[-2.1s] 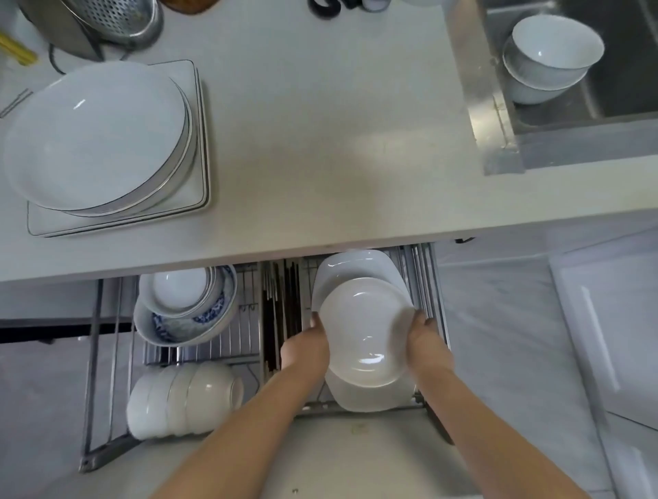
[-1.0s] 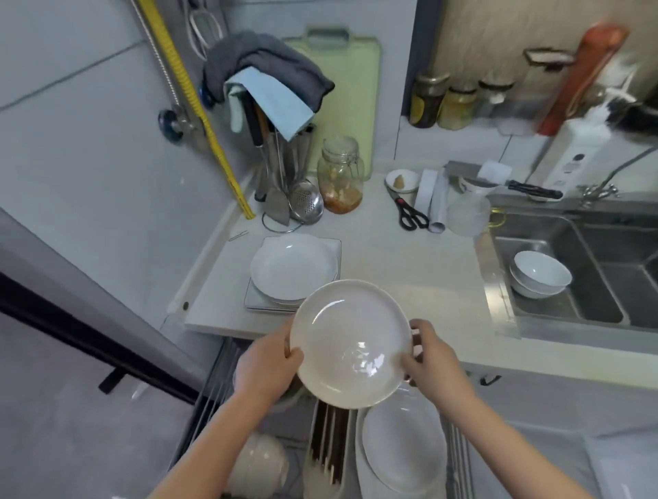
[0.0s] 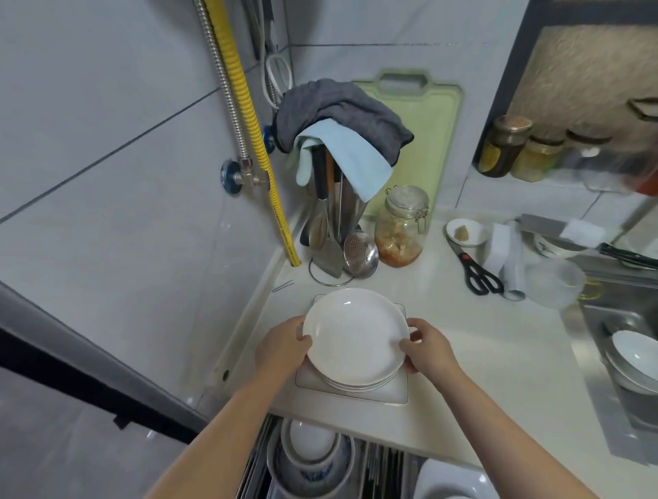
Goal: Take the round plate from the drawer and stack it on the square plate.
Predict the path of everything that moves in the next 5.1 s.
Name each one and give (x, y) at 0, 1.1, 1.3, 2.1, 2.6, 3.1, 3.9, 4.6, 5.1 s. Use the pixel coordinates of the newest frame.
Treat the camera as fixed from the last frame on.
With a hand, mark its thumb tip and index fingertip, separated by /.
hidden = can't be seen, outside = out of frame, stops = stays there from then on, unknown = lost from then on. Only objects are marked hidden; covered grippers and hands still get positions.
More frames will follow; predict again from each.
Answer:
round white plate: outside outside outside outside outside outside outside (363, 335) (357, 334)
left hand: (306, 337)/(311, 317) (352, 470)/(342, 458) outside outside outside/(421, 498) outside (367, 475)/(376, 421) (299, 323)/(305, 313) (305, 322)/(311, 314)
right hand: (404, 343)/(398, 325) outside/(448, 464) outside outside outside outside (520, 498)/(512, 458) (421, 335)/(413, 310) (410, 338)/(403, 320)

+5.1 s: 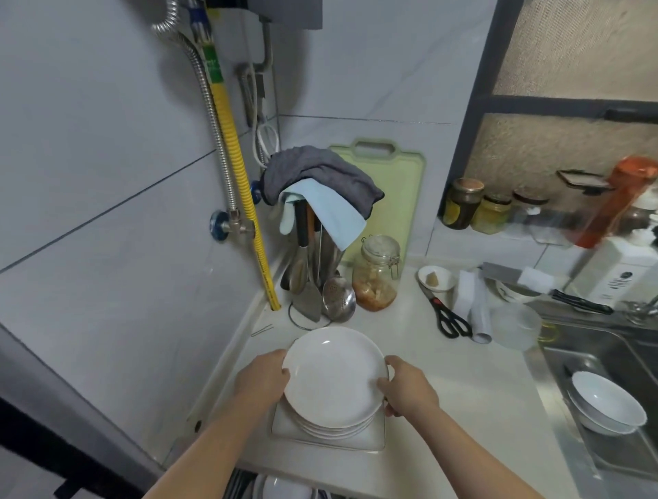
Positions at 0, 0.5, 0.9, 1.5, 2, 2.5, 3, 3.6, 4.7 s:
round white plate: outside outside outside outside outside outside outside outside (345, 364)
left hand: (284, 365)/(290, 357) (283, 361)/(283, 359) (284, 393)/(283, 399) outside outside outside outside outside (288, 357)/(291, 337)
right hand: (385, 380)/(378, 362) (383, 383)/(379, 373) (397, 413)/(398, 411) outside outside outside outside outside (400, 380)/(393, 352)

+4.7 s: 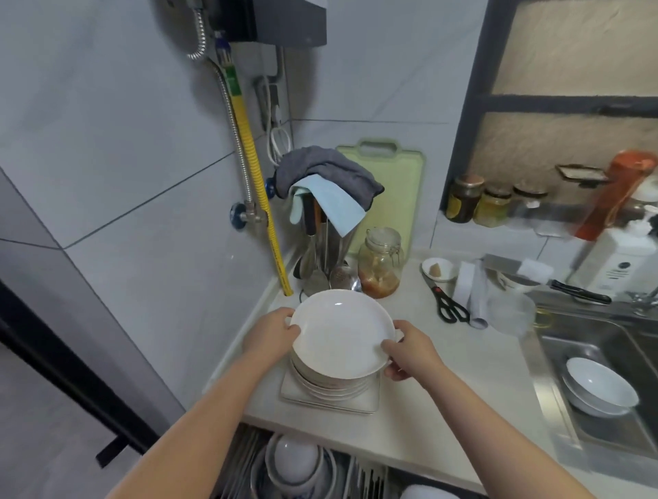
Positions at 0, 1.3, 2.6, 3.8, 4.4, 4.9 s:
round white plate: (342, 333) (337, 350) stops
round white plate: hidden outside outside outside (362, 347) (341, 322)
left hand: (293, 326)/(297, 310) (301, 383)/(296, 377) outside outside (302, 336)/(314, 321) (293, 311)/(298, 305)
right hand: (389, 346)/(385, 325) (395, 400)/(395, 383) outside outside (424, 358)/(415, 328) (387, 328)/(381, 311)

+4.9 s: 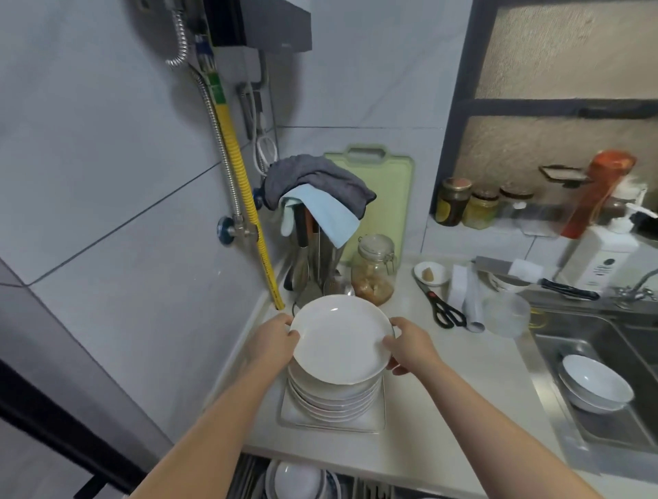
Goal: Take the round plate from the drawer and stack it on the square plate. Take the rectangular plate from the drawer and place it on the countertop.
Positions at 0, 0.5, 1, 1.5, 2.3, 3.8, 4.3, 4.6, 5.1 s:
round white plate: (341, 339) (336, 354) stops
left hand: (290, 330)/(295, 323) (289, 347)/(292, 341) (292, 352)/(286, 348) (358, 449)/(349, 432) outside outside outside outside outside
right hand: (390, 342)/(382, 324) (380, 352)/(377, 340) (383, 361)/(387, 358) (444, 463)/(440, 450) outside outside outside outside outside

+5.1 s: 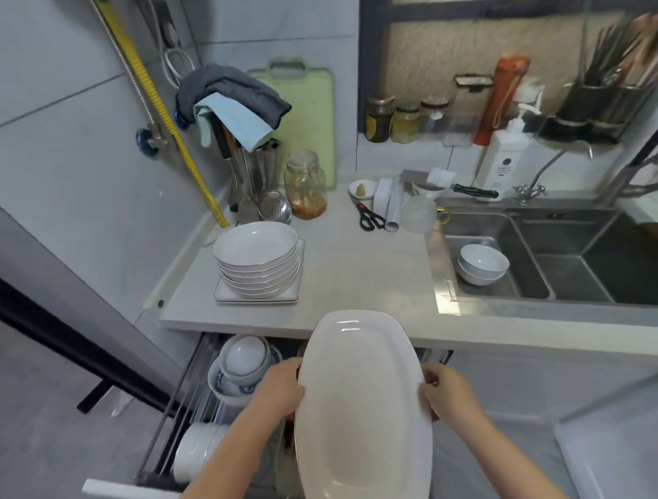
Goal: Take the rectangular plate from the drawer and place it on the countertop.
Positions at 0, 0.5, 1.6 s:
long white rectangular plate: (363, 414) (373, 308) (376, 274)
left hand: (298, 383)/(312, 366) (319, 284)/(330, 280) (334, 265)/(344, 260)
right hand: (430, 391)/(410, 384) (435, 297)/(420, 294) (422, 270)/(417, 270)

